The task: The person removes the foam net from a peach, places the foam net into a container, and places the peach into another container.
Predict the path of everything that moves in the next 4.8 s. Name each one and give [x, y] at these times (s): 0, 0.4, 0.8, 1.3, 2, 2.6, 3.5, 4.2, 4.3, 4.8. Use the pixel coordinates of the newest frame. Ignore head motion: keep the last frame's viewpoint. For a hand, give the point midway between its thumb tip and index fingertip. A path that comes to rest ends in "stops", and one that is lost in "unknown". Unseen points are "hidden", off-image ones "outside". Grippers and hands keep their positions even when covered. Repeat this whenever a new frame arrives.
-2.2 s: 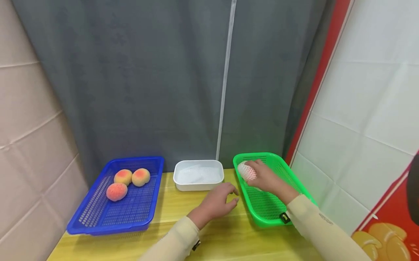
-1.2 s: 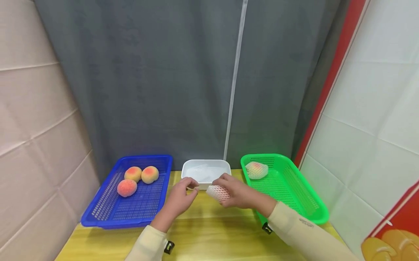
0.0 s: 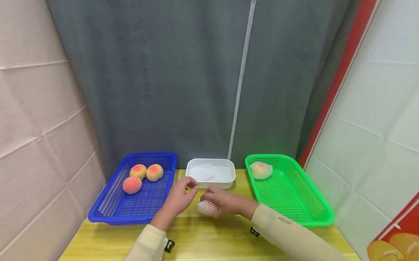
pink-orange peach: [209, 208] [207, 209] [206, 209] [208, 210] [209, 209] [208, 209] [209, 209] [215, 194] stops
white foam net: [208, 208] [206, 209] [205, 209] [207, 210] [209, 210] [208, 210] [208, 210] [214, 194] stops
left hand: [197, 189] [197, 190] [198, 191] [198, 192] [196, 193] [197, 196] [197, 198] [193, 194] [195, 194] [202, 195]
right hand: [207, 210] [206, 213] [204, 214] [207, 209] [218, 197] [214, 204] [208, 209] [216, 194] stops

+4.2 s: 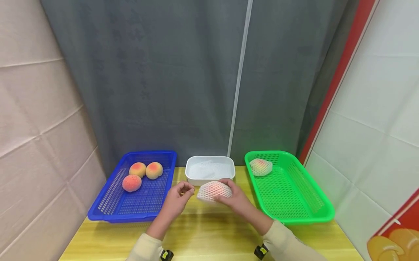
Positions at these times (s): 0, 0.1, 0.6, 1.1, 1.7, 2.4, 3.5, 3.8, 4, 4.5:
pink-orange peach: [215, 191] [215, 191] [214, 193] [212, 193] [210, 195] [209, 195] [204, 195] stops
left hand: [193, 191] [195, 192] [202, 193] [203, 195] [206, 197] [207, 199] [205, 197] [206, 196] [207, 195] [204, 193]
right hand: [216, 191] [216, 191] [216, 191] [213, 192] [210, 193] [209, 195] [217, 200] [219, 201] [219, 199] [222, 191]

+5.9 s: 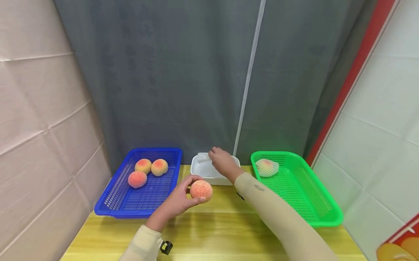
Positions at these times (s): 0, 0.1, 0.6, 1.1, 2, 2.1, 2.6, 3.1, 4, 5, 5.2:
pink-orange peach: [201, 191] [201, 191] [202, 190] [201, 190] [200, 189] [200, 189] [202, 189] [204, 189] [205, 191] [177, 178] [172, 174]
white foam net: [205, 159] [204, 160] [205, 170] hidden hidden hidden hidden hidden hidden hidden hidden
left hand: [204, 191] [204, 190] [204, 190] [203, 190] [203, 190] [203, 190] [205, 189] [206, 190] [207, 191] [178, 179] [173, 175]
right hand: [210, 160] [209, 162] [205, 174] [208, 177] [206, 171] [208, 171] [220, 176] [232, 185] [232, 195] [231, 200] [231, 201]

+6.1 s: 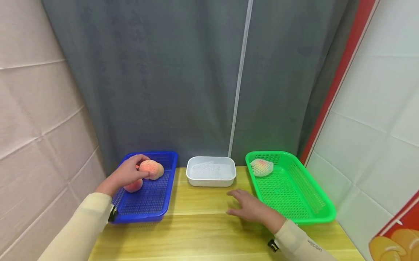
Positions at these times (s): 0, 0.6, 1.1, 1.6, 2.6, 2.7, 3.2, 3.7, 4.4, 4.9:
pink-orange peach: [149, 169] [149, 170] [151, 174] [151, 178] [151, 182] stops
left hand: [150, 169] [149, 171] [150, 176] [149, 179] [148, 184] [148, 184] [148, 184] [148, 181] [159, 166] [190, 178]

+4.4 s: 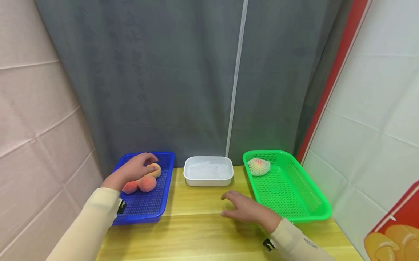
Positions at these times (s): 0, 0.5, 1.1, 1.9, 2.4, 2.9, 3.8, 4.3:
left hand: [156, 166] [187, 178] [209, 198] [224, 197] [243, 194] [254, 193] [278, 201] [278, 202]
right hand: [221, 209] [221, 207] [222, 206] [235, 196] [254, 187] [264, 185] [271, 173] [263, 164]

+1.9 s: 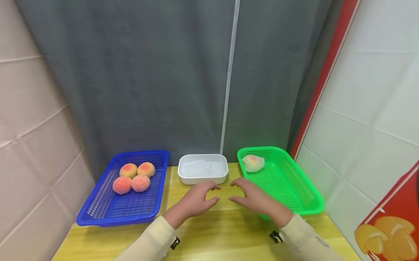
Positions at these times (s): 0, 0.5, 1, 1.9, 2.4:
left hand: [219, 195] [238, 192] [250, 190] [273, 197] [272, 198]
right hand: [230, 194] [249, 184] [259, 182] [266, 169] [257, 161]

